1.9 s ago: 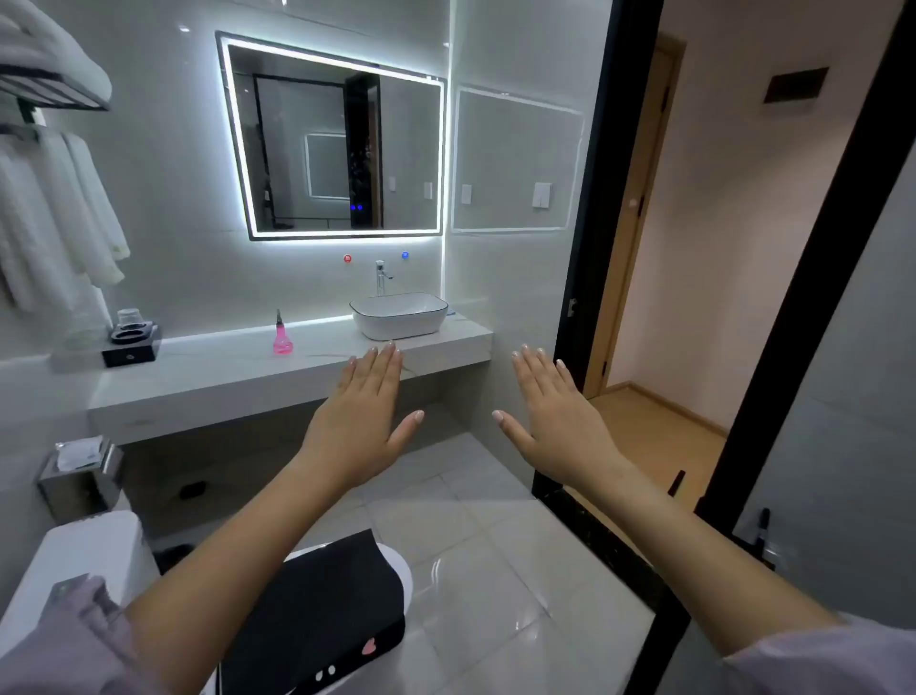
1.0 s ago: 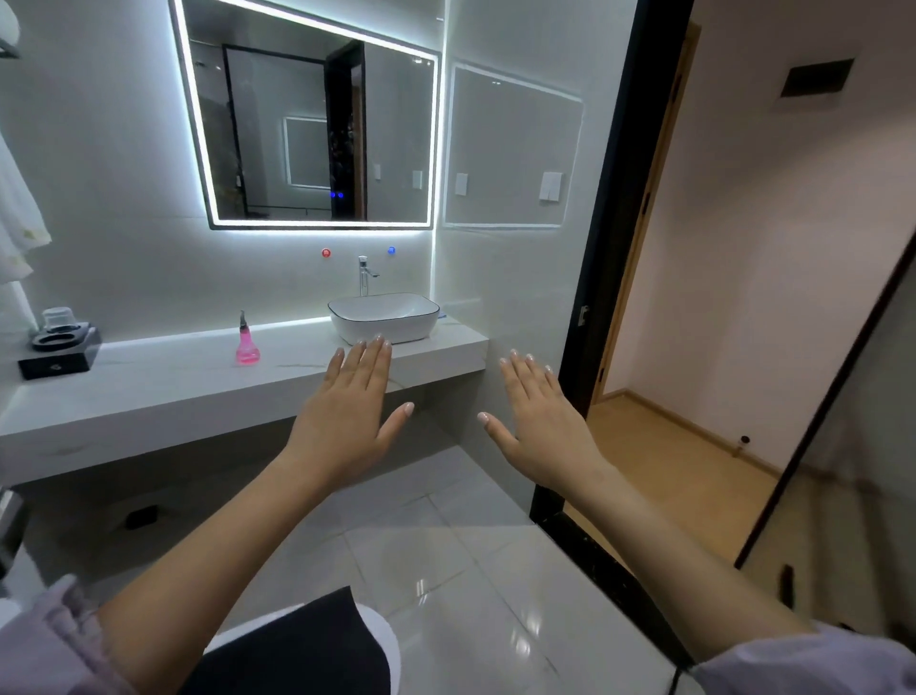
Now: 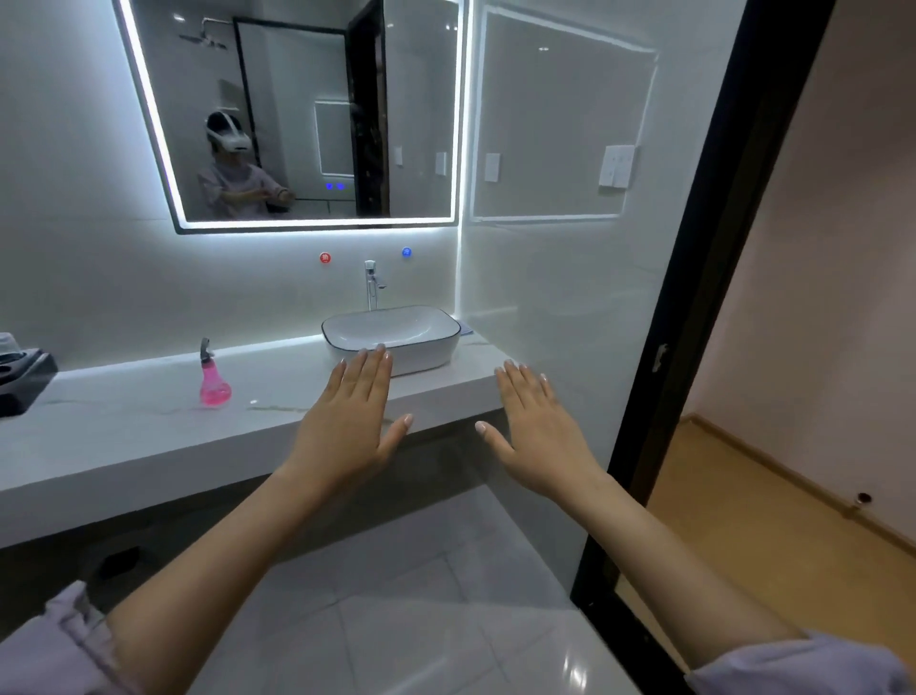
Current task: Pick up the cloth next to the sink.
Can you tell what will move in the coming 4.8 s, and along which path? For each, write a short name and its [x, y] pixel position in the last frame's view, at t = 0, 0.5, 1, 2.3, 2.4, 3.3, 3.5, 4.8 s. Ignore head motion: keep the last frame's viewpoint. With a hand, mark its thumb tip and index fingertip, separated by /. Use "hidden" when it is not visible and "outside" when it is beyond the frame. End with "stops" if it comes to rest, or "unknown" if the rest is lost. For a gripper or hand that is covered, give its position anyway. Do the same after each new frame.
left hand: [410, 410]/[387, 344] [472, 337]/[440, 297] [452, 322]/[428, 287] [410, 251]/[392, 231] [410, 250]/[392, 231] [397, 253]/[383, 235] [398, 252]/[385, 234] [436, 266]/[425, 264]
right hand: [479, 418]/[503, 361] [525, 347]/[531, 306] [500, 325]/[504, 291] [433, 253]/[434, 233] [432, 251]/[433, 232] [421, 251]/[425, 234] [422, 253]/[427, 236] [450, 286]/[457, 277]

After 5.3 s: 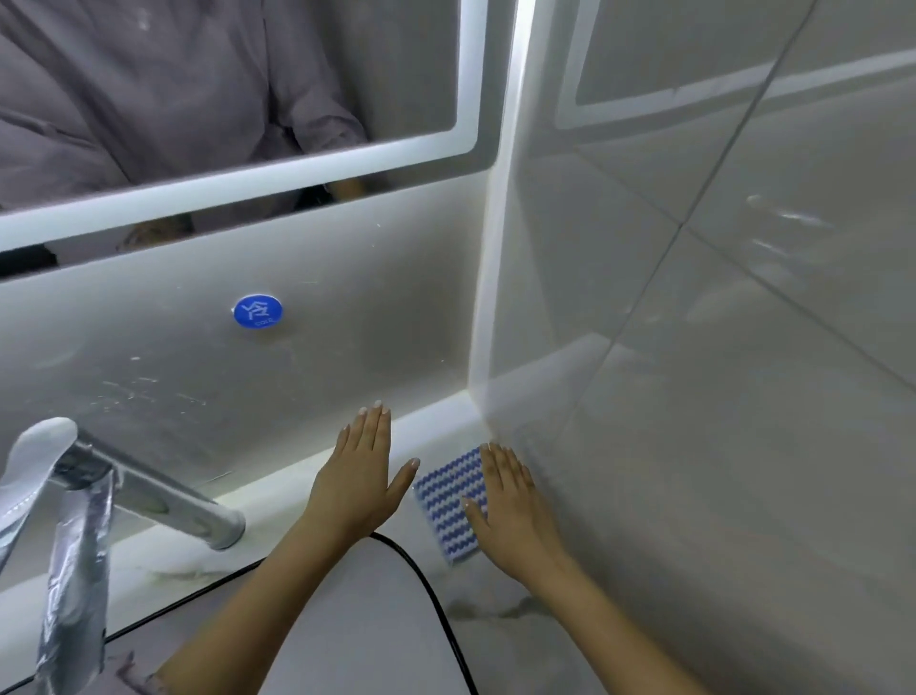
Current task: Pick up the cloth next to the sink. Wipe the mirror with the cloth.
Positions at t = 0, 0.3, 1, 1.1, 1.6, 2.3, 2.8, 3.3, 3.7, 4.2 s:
blue and white striped cloth: [458, 502] [458, 502] [475, 503] [476, 503] [469, 508] [458, 470] [434, 514] [342, 629] outside outside
left hand: [414, 454]/[381, 402] [430, 467]/[404, 429] [452, 497]/[448, 469] [450, 495]/[450, 464] [445, 496]/[440, 480] [442, 436]/[436, 446] [401, 496]/[411, 491] [289, 685]/[324, 601] outside outside
right hand: [467, 490]/[489, 438] [472, 506]/[493, 459] [495, 510]/[515, 473] [495, 509]/[515, 472] [485, 515]/[495, 500] [477, 462]/[472, 466] [470, 490]/[455, 483] [383, 616]/[353, 571] outside outside

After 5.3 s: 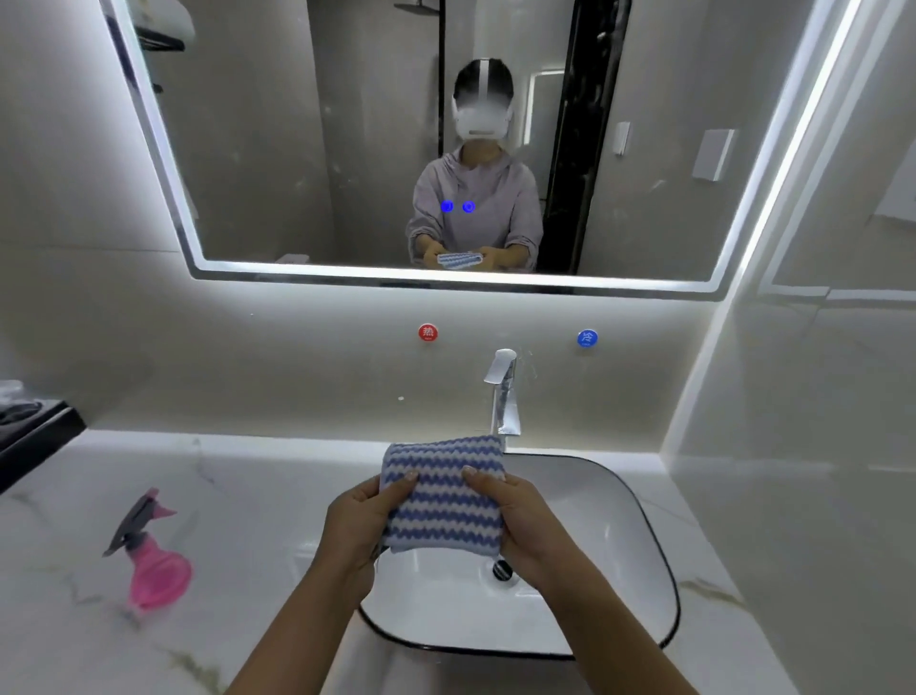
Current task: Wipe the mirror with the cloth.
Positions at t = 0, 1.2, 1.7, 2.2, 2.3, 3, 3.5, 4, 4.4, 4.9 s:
blue and white striped cloth: [444, 496] [284, 435] [279, 412] [193, 386] [176, 382] [191, 350] [233, 280] [265, 211] [245, 107] [246, 136]
left hand: [417, 480]/[417, 477] [254, 413]/[255, 412] [249, 395]/[256, 398] [173, 365]/[183, 373] [158, 359]/[169, 367] [167, 330]/[180, 338] [180, 242]/[158, 199] [195, 206]/[162, 155] [205, 214]/[170, 160] [207, 220]/[175, 165]
right hand: [457, 477]/[448, 475] [305, 414]/[304, 418] [291, 390]/[295, 400] [198, 368]/[203, 378] [181, 362]/[182, 374] [194, 330]/[183, 343] [239, 261]/[241, 266] [261, 212]/[269, 196] [239, 129]/[233, 108] [222, 170]/[230, 124]

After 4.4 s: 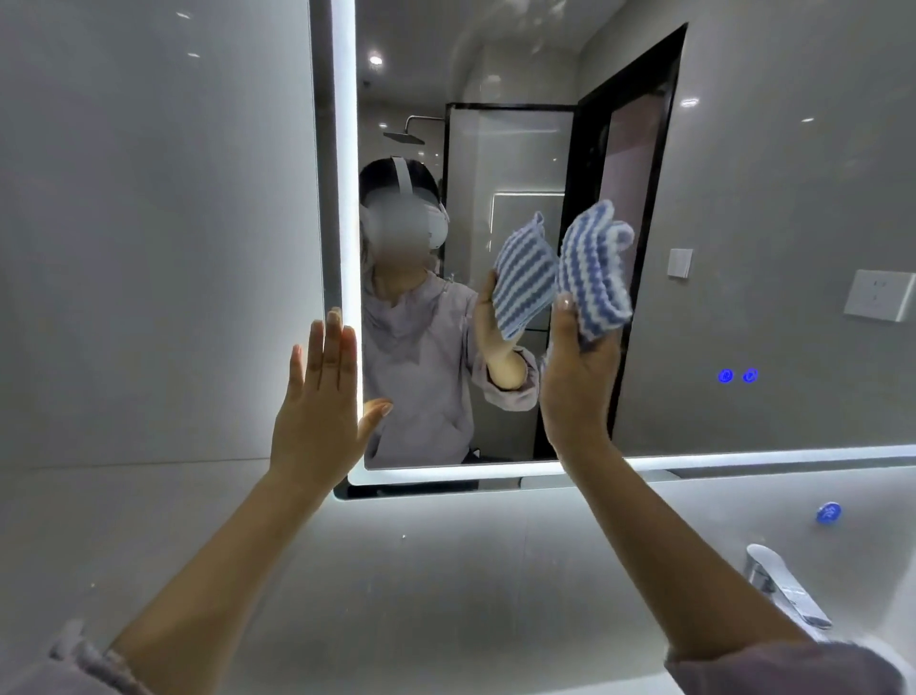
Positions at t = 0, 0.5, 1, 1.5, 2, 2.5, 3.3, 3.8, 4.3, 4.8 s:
blue and white striped cloth: [594, 272] [484, 295] [484, 273] [482, 293] [459, 413] [453, 436] [480, 280] [481, 393] [485, 442] [523, 393]
right hand: [558, 300]/[567, 273] [433, 340]/[456, 278] [438, 303]/[460, 244] [434, 322]/[450, 265] [425, 445]/[427, 393] [421, 466]/[425, 415] [434, 309]/[450, 251] [446, 423]/[450, 372] [456, 472]/[455, 423] [486, 421]/[492, 370]

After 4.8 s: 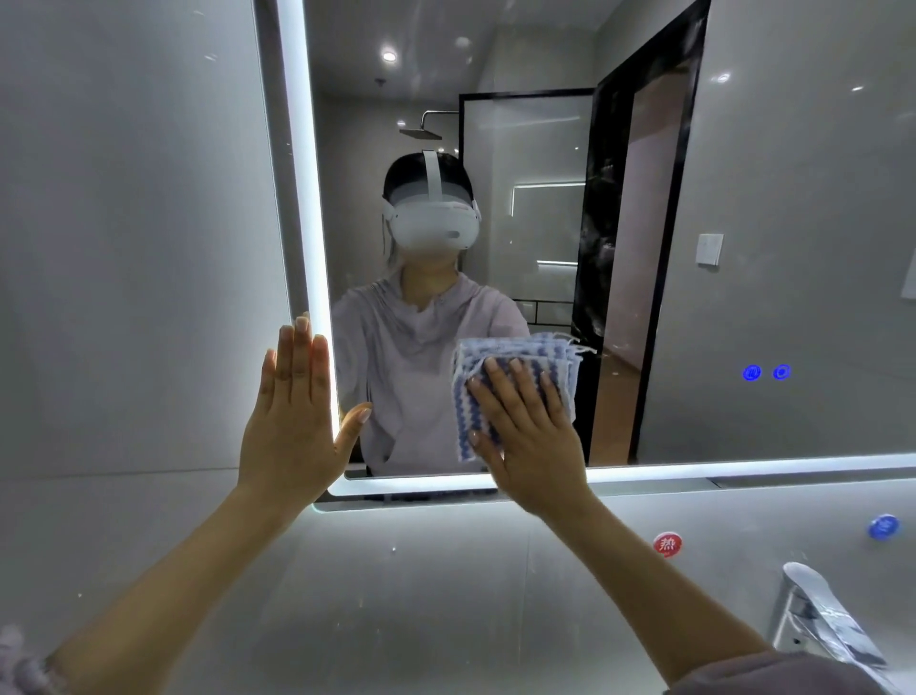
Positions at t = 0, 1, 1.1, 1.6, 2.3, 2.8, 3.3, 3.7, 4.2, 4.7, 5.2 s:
blue and white striped cloth: [515, 396] [576, 390] [578, 420] [590, 431] [629, 237] [630, 376] [639, 436] [669, 384] [717, 267] [691, 379] [677, 448]
right hand: [475, 426]/[480, 371] [526, 417]/[546, 360] [534, 448]/[548, 393] [549, 462]/[565, 406] [576, 270]/[601, 205] [581, 402]/[606, 344] [597, 459]/[617, 407] [623, 405]/[655, 353] [668, 286]/[702, 233] [644, 403]/[672, 349] [634, 472]/[654, 421]

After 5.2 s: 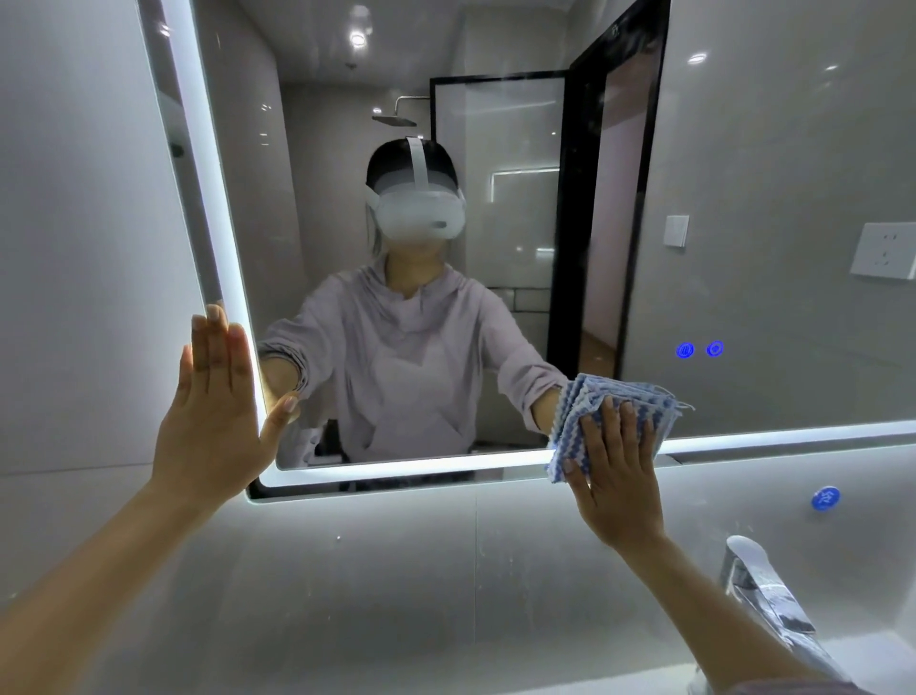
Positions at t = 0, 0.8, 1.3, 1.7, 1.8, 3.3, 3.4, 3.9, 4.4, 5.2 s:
blue and white striped cloth: [613, 427] [520, 444] [412, 449] [394, 444] [390, 427] [238, 198] [251, 197] [446, 178] [601, 191] [648, 177]
left hand: [297, 397]/[235, 324] [286, 393]/[231, 323] [278, 392]/[233, 324] [274, 389]/[235, 324] [273, 387]/[236, 324] [288, 383]/[238, 331] [288, 385]/[235, 331] [295, 396]/[234, 332] stops
right hand: [573, 453]/[591, 401] [481, 470]/[503, 418] [375, 480]/[391, 425] [358, 477]/[366, 416] [352, 459]/[357, 399] [200, 240]/[185, 155] [213, 239]/[199, 154] [397, 219]/[410, 139] [555, 225]/[575, 153] [599, 199]/[636, 139]

